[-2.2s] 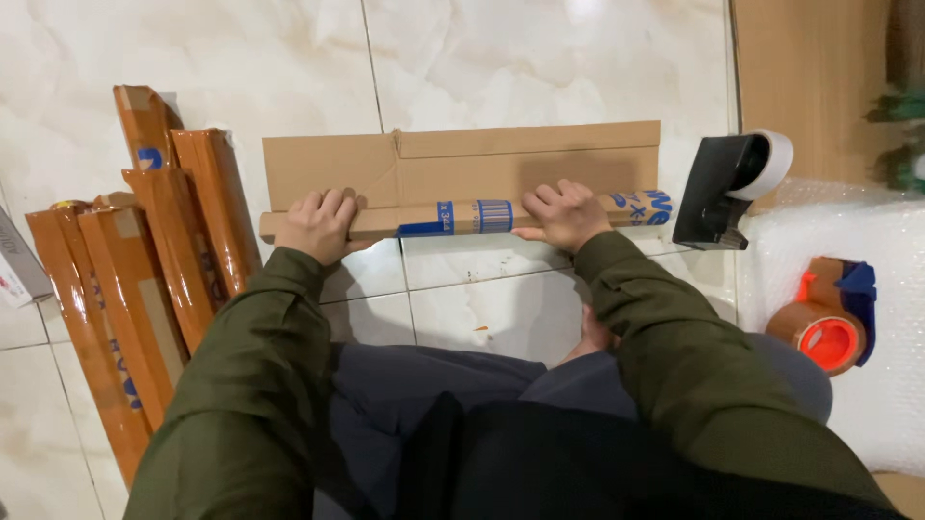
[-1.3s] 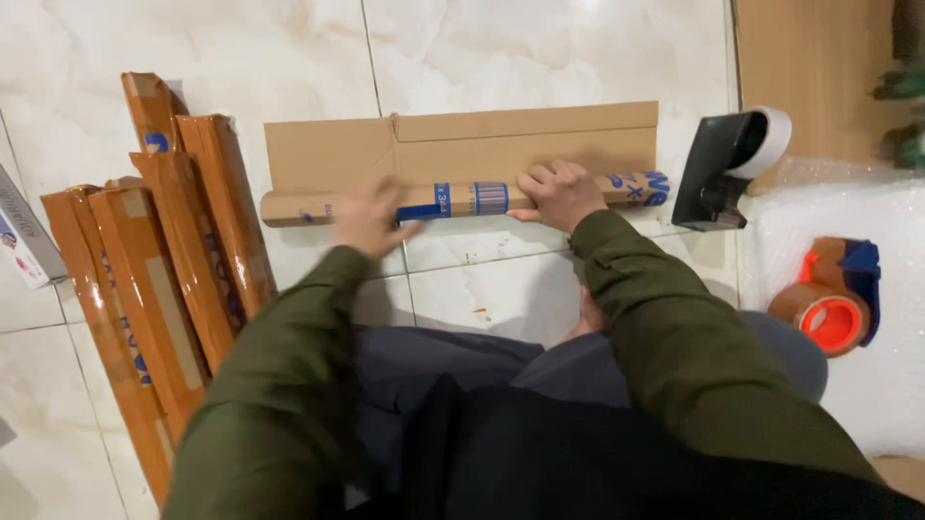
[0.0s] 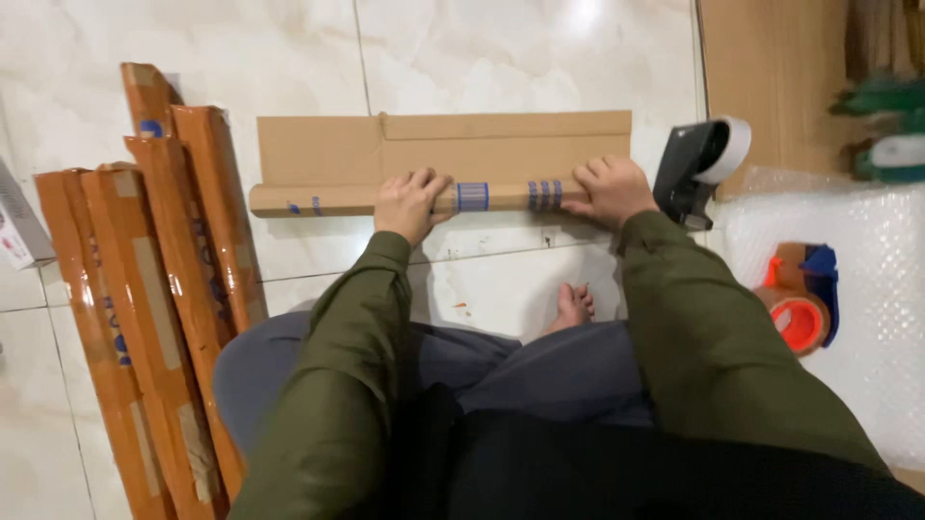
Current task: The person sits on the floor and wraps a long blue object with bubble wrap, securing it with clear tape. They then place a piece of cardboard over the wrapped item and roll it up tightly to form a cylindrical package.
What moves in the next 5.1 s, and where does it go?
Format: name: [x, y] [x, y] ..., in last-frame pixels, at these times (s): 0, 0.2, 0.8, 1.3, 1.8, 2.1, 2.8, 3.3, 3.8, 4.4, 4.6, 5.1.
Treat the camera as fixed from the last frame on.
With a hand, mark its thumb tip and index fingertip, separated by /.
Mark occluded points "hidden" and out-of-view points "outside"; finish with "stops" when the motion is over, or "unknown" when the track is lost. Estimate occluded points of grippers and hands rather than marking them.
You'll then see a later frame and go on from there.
rolled cardboard package with blue print: [451, 196] [453, 195] [447, 194] [451, 195] [449, 188] [449, 192] [450, 183] [446, 170] [445, 174] [445, 163] [447, 194] [447, 209]
left hand: [449, 217]/[447, 184] [452, 216]/[451, 182] [369, 219]/[341, 184] [362, 225]/[349, 185] [359, 220]/[353, 176] [410, 217]/[400, 179] [411, 193]/[386, 169] [410, 154]/[403, 107] [425, 197]/[406, 159] [424, 191]/[405, 148] [419, 220]/[406, 173] [422, 232]/[399, 194]
right hand: [561, 203]/[583, 176] [534, 215]/[544, 183] [520, 213]/[538, 180] [525, 212]/[541, 181] [525, 203]/[542, 174] [522, 210]/[541, 175] [518, 191]/[544, 167] [516, 164]/[508, 114] [514, 166]/[523, 117] [502, 180]/[532, 156] [509, 213]/[528, 185] [505, 223]/[522, 195]

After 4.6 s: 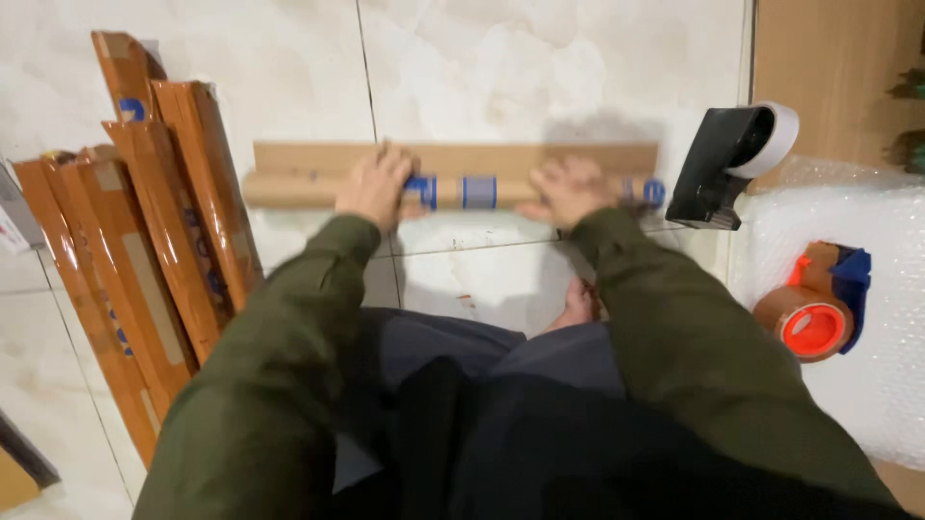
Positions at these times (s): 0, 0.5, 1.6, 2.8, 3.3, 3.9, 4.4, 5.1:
rolled cardboard package with blue print: [455, 189] [455, 205] [458, 193] [452, 176] [454, 173] [451, 203] [449, 210] [455, 215]
left hand: [426, 216]/[412, 166] [429, 229]/[404, 188] [435, 192]/[419, 168] [431, 219]/[404, 160] [426, 208]/[411, 159] [434, 231]/[419, 184] [427, 231]/[418, 206] [430, 235]/[423, 206]
right hand: [521, 210]/[542, 180] [516, 222]/[536, 191] [519, 192]/[535, 171] [512, 187]/[541, 160] [513, 181]/[518, 124] [514, 216]/[532, 168] [509, 235]/[502, 195] [501, 217]/[495, 203]

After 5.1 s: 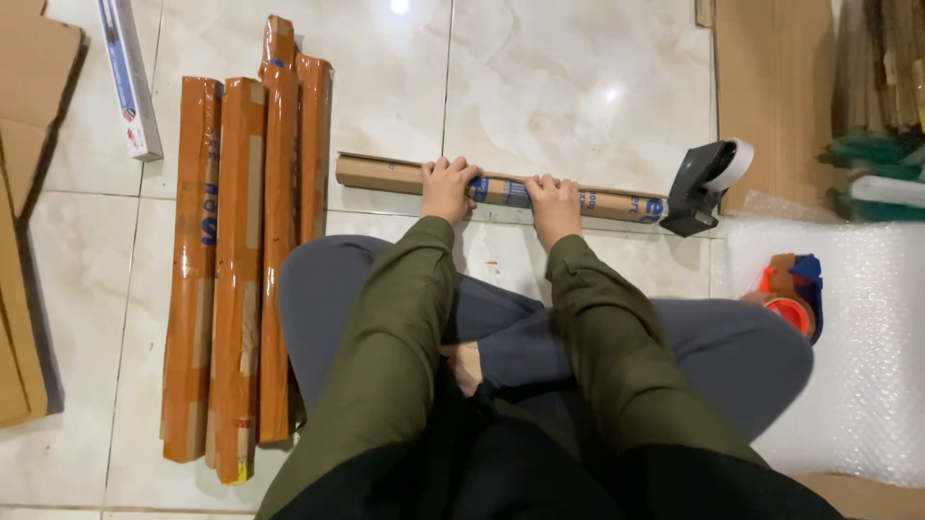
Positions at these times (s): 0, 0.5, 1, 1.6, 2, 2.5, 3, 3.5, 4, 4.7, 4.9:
rolled cardboard package with blue print: [500, 189] [501, 186] [499, 189] [496, 190] [498, 186] [517, 142] [585, 212] [559, 238] [517, 234] [527, 216] [525, 215]
left hand: [475, 207]/[477, 178] [477, 202]/[481, 171] [478, 202]/[481, 173] [475, 204]/[476, 176] [474, 199]/[478, 172] [559, 191]/[515, 130] [598, 264]/[592, 211] [577, 270]/[565, 222] [537, 230]/[513, 201] [516, 211]/[502, 189] [504, 205]/[496, 192]
right hand: [536, 197]/[534, 181] [544, 182]/[537, 177] [507, 217]/[516, 169] [507, 208]/[503, 176] [503, 208]/[505, 174] [509, 189]/[536, 150] [551, 252]/[570, 233] [572, 249]/[562, 237] [518, 259]/[539, 225] [531, 237]/[550, 209] [538, 232]/[540, 219]

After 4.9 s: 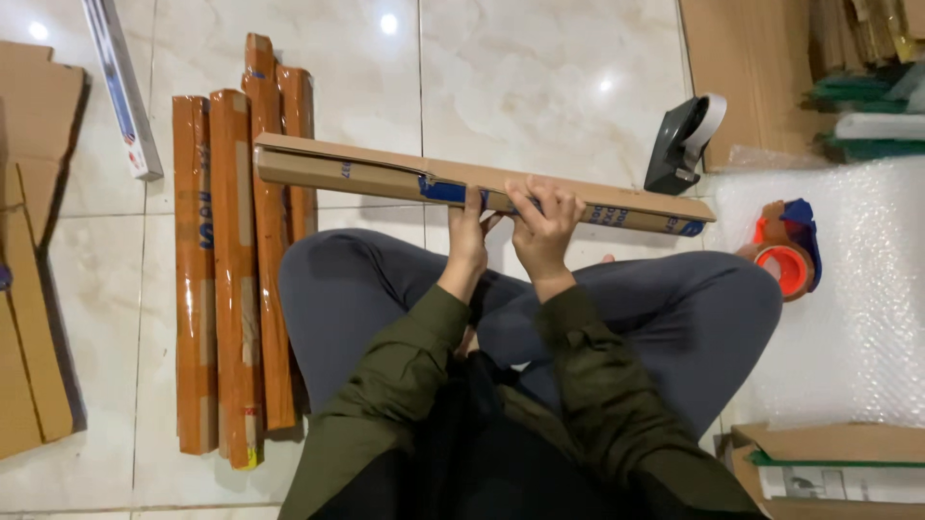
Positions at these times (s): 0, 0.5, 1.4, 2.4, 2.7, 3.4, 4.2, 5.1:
rolled cardboard package with blue print: [494, 189] [484, 191] [480, 213] [490, 194] [492, 191] [499, 187] [495, 190] [512, 203]
left hand: [471, 180]/[468, 173] [474, 178]/[455, 177] [496, 195]/[453, 163] [461, 173]/[457, 184] [461, 170]/[460, 185] [351, 158]/[331, 186] [426, 157]/[357, 145] [502, 225]/[498, 192]
right hand: [509, 204]/[508, 190] [505, 201]/[491, 192] [517, 206]/[522, 189] [503, 199]/[494, 189] [494, 201]/[499, 188] [503, 193]/[500, 184] [501, 203]/[506, 180] [573, 167]/[603, 149]

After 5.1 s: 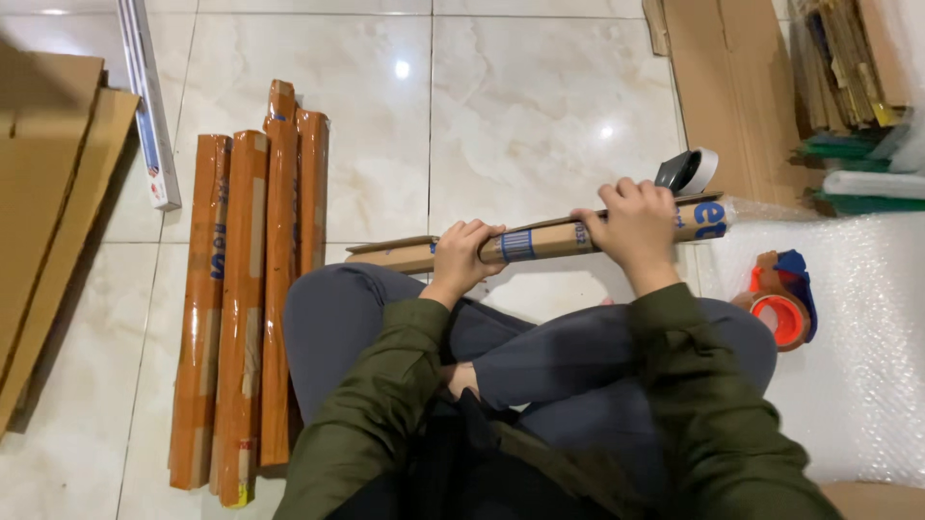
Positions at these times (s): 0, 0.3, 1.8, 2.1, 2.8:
rolled cardboard package with blue print: [513, 244] [515, 247] [516, 244] [512, 226] [495, 215]
left hand: [503, 264]/[500, 233] [503, 266]/[502, 235] [500, 261]/[498, 239] [497, 241]/[493, 222] [490, 232]/[490, 209]
right hand: [573, 213]/[601, 198] [588, 202]/[608, 214] [582, 204]/[593, 212] [541, 244]/[537, 208] [498, 231]/[500, 205]

